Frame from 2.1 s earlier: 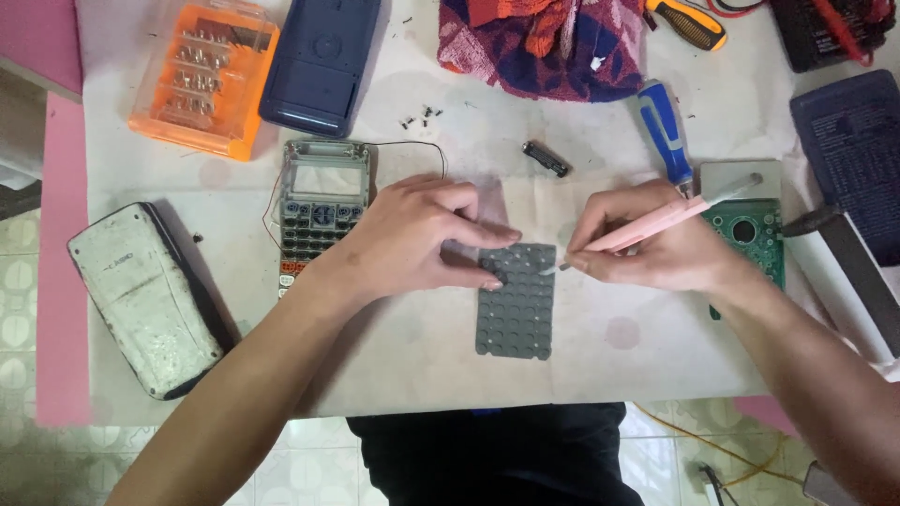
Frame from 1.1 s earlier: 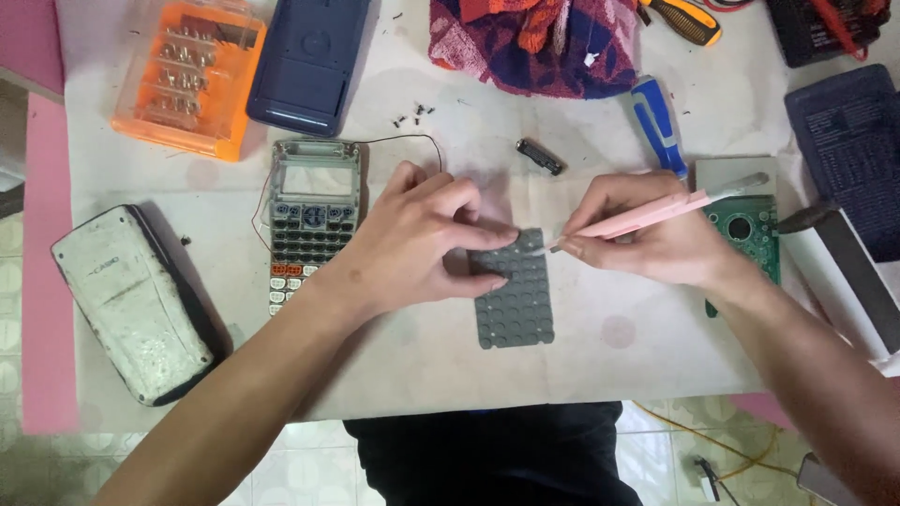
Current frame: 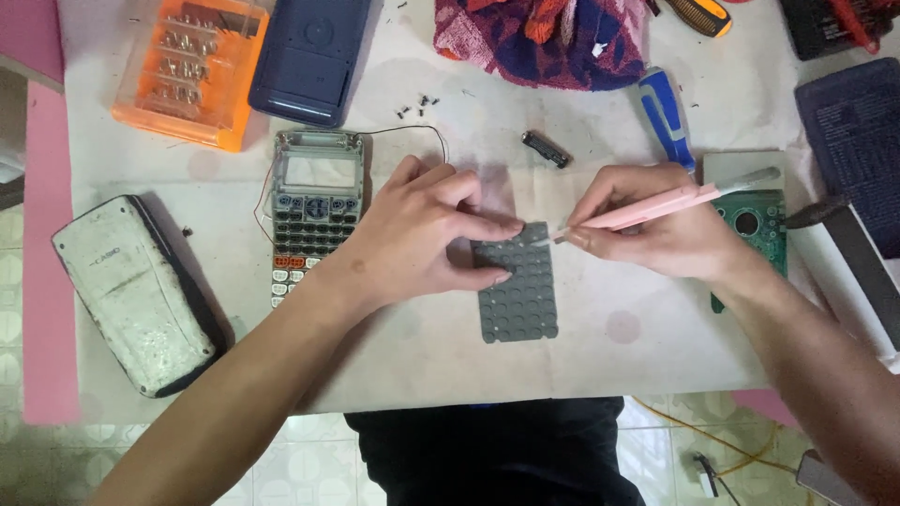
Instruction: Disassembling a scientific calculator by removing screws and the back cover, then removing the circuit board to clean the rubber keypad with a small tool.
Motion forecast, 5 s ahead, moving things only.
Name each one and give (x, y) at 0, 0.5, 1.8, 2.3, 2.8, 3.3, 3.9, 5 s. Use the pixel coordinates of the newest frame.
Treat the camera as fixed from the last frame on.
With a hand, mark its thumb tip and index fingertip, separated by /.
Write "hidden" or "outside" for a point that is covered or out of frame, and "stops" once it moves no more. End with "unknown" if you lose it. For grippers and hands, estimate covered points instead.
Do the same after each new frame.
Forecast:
pink craft knife: (654, 207) (649, 209) (655, 208) (603, 235) (601, 227) (604, 221) (605, 220) (584, 230)
left hand: (503, 273)/(508, 234) (503, 274)/(509, 235) (505, 273)/(508, 234) (488, 292)/(481, 249) (484, 294)/(491, 250) (485, 296)/(498, 249) (488, 294)/(501, 246) (490, 296)/(478, 250)
right hand: (571, 241)/(567, 224) (565, 243)/(563, 228) (569, 239)/(569, 226) (518, 260)/(520, 242) (523, 254)/(526, 237) (522, 253)/(526, 234) (521, 253)/(525, 239) (515, 262)/(510, 238)

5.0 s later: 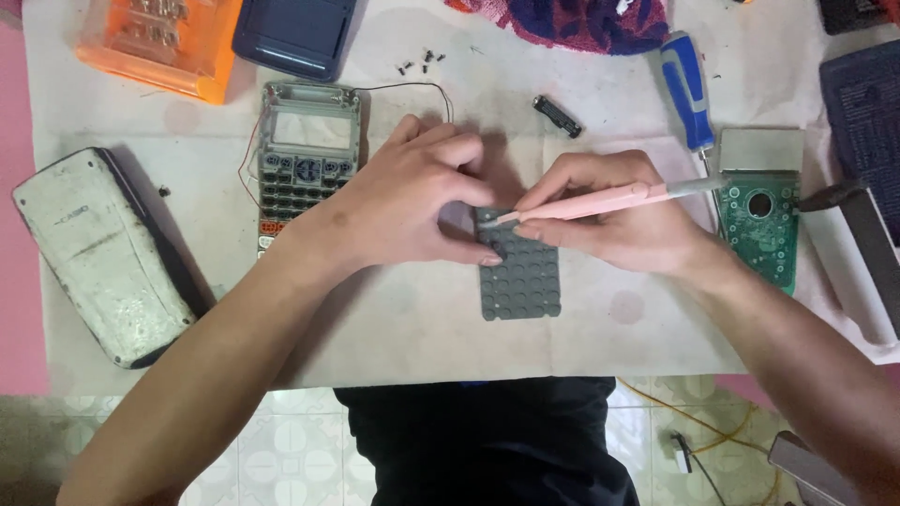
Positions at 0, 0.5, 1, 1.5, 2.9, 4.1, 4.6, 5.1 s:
pink craft knife: (599, 202) (598, 201) (611, 198) (603, 209) (604, 205) (618, 199) stops
left hand: (493, 271)/(482, 221) (491, 269)/(490, 222) (488, 272)/(494, 223) (485, 289)/(489, 224) (488, 285)/(489, 218) (488, 288)/(506, 216) (487, 288)/(506, 216) (492, 275)/(500, 222)
right hand: (523, 235)/(519, 209) (523, 236)/(519, 210) (530, 230)/(529, 209) (521, 244)/(520, 220) (526, 241)/(522, 218) (532, 233)/(535, 216) stops

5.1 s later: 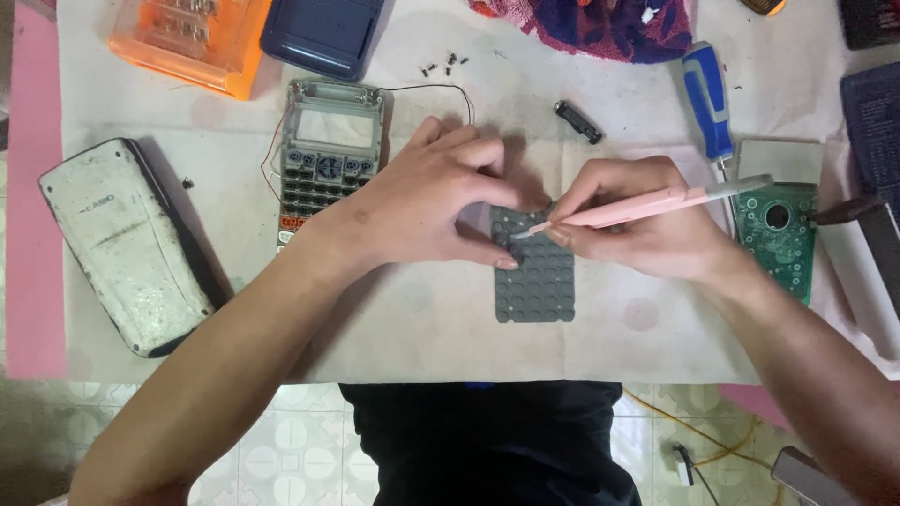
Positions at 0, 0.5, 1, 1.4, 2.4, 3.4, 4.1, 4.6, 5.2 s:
gray rubber keypad: (533, 261) (525, 254) (524, 254) (523, 253) (524, 252) (512, 250) (510, 239) stops
pink craft knife: (638, 207) (662, 205) (645, 208) (642, 207) (641, 207) (658, 224) (636, 247) stops
left hand: (507, 278)/(517, 226) (501, 263)/(530, 207) (498, 263)/(529, 207) (498, 263)/(530, 207) (498, 262)/(526, 209) (503, 269)/(530, 209) (507, 247)/(522, 189) (505, 250)/(526, 192) (501, 266)/(527, 184)
right hand: (550, 240)/(551, 222) (569, 230)/(573, 212) (558, 236)/(558, 218) (558, 236)/(559, 215) (559, 236)/(558, 216) (561, 233)/(560, 214) (551, 229)/(552, 214) (550, 223)/(550, 213) (553, 236)/(552, 222)

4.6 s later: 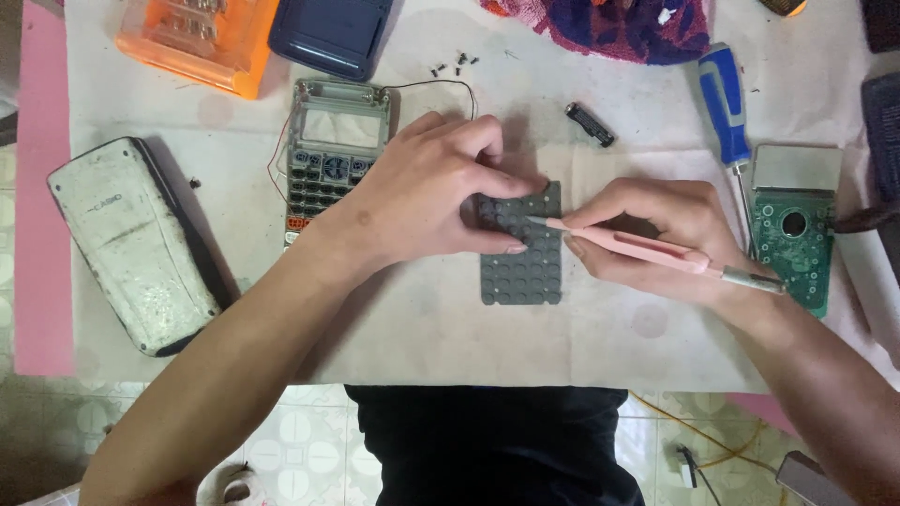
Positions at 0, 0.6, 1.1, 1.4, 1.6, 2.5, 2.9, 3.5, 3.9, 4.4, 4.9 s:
pink craft knife: (650, 252) (645, 254) (648, 252) (648, 253) (653, 251) (655, 244) (670, 240) (670, 242) (673, 236) (668, 241) (688, 236)
right hand: (562, 228)/(562, 219) (564, 242)/(564, 227) (563, 235)/(567, 226) (563, 238)/(564, 223) (564, 235)/(569, 226) (568, 236)/(570, 222) (583, 233)/(587, 221) (579, 233)/(581, 221) (582, 230)/(583, 216) (577, 233)/(582, 221) (592, 229)/(598, 219)

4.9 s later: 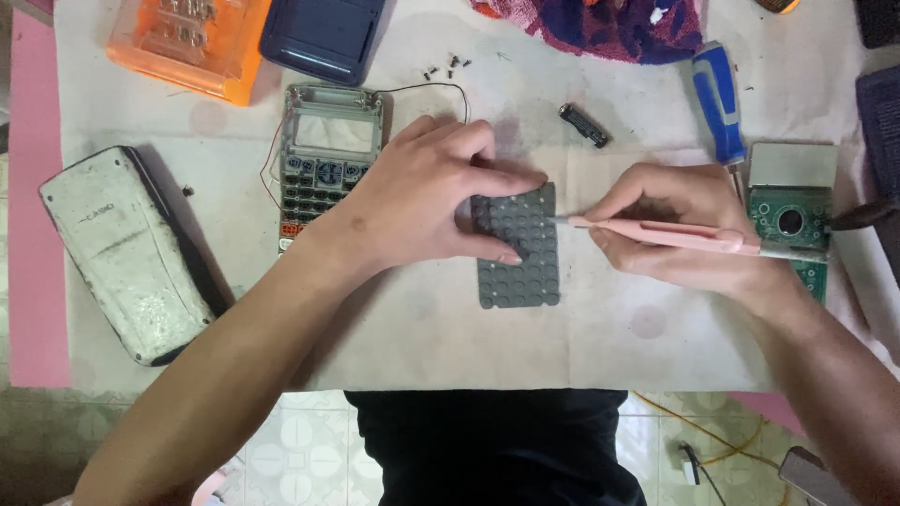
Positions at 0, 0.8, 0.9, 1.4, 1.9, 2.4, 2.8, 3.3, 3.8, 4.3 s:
right hand: (587, 230)/(593, 221) (586, 230)/(593, 222) (589, 230)/(596, 218) (589, 241)/(591, 231) (590, 239)/(589, 231) (593, 238)/(589, 234) (586, 236)/(586, 231) (576, 245)/(576, 229) (576, 245)/(574, 232) (584, 247)/(581, 226)

